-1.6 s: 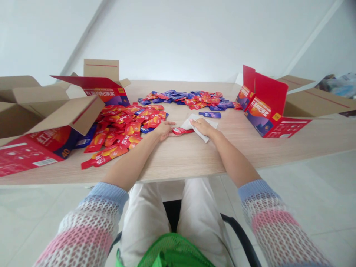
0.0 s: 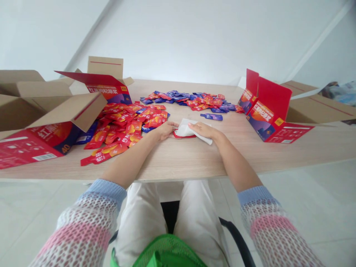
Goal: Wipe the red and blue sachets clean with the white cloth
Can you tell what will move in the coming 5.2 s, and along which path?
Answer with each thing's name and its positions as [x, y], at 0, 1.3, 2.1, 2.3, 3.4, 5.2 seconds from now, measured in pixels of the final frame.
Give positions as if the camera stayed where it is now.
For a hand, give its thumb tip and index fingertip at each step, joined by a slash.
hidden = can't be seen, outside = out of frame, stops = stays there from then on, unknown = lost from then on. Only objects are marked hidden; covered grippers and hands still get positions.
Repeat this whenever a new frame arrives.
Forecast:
white cloth: [192, 129] [191, 130] [202, 128] [210, 127] [203, 120] [200, 122]
red sachet: [181, 136] [176, 136] [179, 132] [184, 133] [178, 126] [189, 133]
left hand: [177, 131]/[181, 127] [176, 128]/[181, 125] [174, 130]/[180, 127] [176, 131]/[180, 128] [173, 126]/[174, 121] [186, 139]/[187, 138]
right hand: [188, 125]/[194, 135] [180, 132]/[180, 135] [192, 125]/[197, 134] [196, 123]/[201, 130] [195, 130]/[191, 126] [187, 122]/[184, 123]

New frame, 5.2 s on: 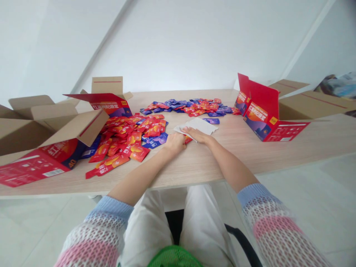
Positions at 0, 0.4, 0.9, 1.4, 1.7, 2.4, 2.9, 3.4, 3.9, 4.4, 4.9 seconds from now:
white cloth: [197, 127] [201, 126] [202, 126] [200, 126] [199, 123] [201, 127] [202, 135] [192, 142] [204, 123] [186, 129] [199, 123]
blue sachet: [212, 121] [212, 121] [212, 121] [212, 121] [212, 121] [212, 121] [212, 121] [212, 121] [189, 133] [191, 133] [193, 133]
left hand: [185, 145]/[186, 144] [183, 142]/[182, 144] [145, 123]/[147, 123] [149, 126]/[145, 129] [169, 129]/[166, 125] [173, 136]/[171, 138] [175, 136]/[174, 136] [177, 137]/[178, 129] [178, 141]/[187, 137] [184, 136]/[184, 138] [185, 140]/[185, 141]
right hand: [185, 129]/[182, 130] [198, 120]/[188, 127] [193, 126]/[191, 129] [192, 135]/[188, 129] [199, 121]/[198, 118] [205, 122]/[214, 122] [203, 132]/[210, 129] [196, 140]/[200, 139] [212, 120]/[212, 122] [186, 134]/[188, 131] [198, 127]/[204, 127]

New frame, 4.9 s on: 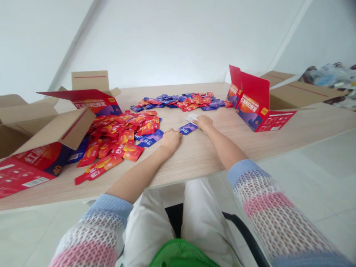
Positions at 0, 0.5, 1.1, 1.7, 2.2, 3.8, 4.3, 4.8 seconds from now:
white cloth: [193, 119] [199, 118] [183, 126] [197, 118] [190, 126] hidden [203, 121] [201, 121]
blue sachet: [188, 128] [193, 127] [186, 132] [188, 130] hidden [183, 139] [189, 134] hidden
left hand: [180, 136]/[180, 138] [173, 139]/[182, 135] [175, 137]/[182, 137] [167, 140]/[179, 137] [171, 139]/[181, 138] [179, 138]/[179, 140] [177, 139]/[179, 138] unknown
right hand: [193, 122]/[198, 122] [201, 118]/[202, 115] [185, 128]/[187, 124] [198, 118]/[199, 117] [182, 134]/[185, 133] unknown

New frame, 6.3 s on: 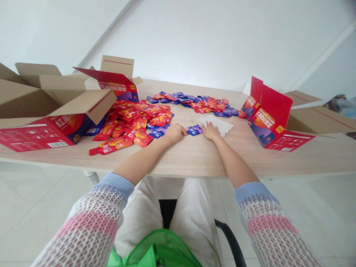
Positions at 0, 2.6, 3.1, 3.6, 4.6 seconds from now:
white cloth: [216, 125] hidden [200, 128] [211, 125] [196, 128]
left hand: [182, 133]/[188, 134] [181, 134]/[185, 135] [178, 134]/[185, 137] [176, 135]/[187, 137] [175, 135]/[186, 139]

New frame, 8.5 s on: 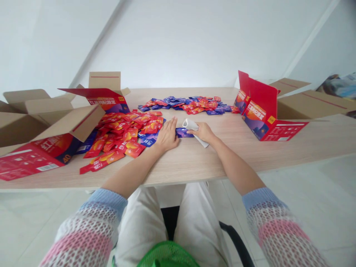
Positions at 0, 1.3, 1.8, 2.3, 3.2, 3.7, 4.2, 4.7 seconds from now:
white cloth: [195, 131] [186, 139] [183, 138] [185, 133] [194, 128] [183, 139] [194, 133] [191, 131]
blue sachet: [184, 133] [179, 146] [178, 146] [177, 145] [180, 139] [177, 145] [177, 143] [176, 141]
left hand: [177, 137]/[179, 122] [180, 146]/[181, 134] [170, 147]/[179, 139] [177, 151]/[180, 138] [180, 150]/[179, 131] [177, 148]/[180, 137] unknown
right hand: [188, 131]/[191, 130] [180, 139]/[184, 145] [175, 149]/[180, 147] [181, 138]/[177, 139] [189, 129]/[191, 126] [177, 144]/[175, 136] [182, 135]/[185, 132] [183, 128]/[185, 129]

